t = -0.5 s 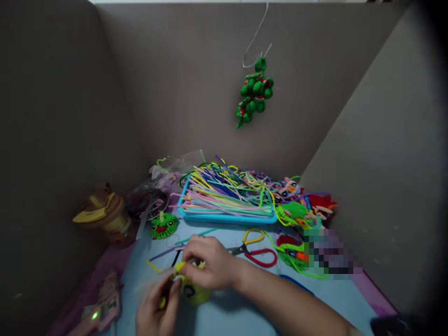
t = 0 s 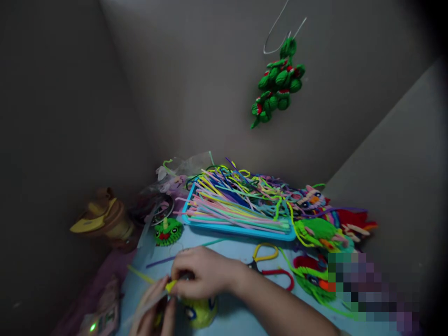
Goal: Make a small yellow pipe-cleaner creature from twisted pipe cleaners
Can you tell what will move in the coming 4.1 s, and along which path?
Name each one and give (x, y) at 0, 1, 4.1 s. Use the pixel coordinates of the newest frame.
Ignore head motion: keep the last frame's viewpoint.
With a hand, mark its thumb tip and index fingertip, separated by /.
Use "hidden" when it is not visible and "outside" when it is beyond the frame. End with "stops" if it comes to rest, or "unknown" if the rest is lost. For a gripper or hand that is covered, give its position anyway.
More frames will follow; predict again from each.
yellow pipe cleaner with coiled end: (170, 287) (203, 324) (212, 330)
right hand: (171, 293)/(175, 286) (211, 328)/(210, 332) (224, 333)/(212, 327)

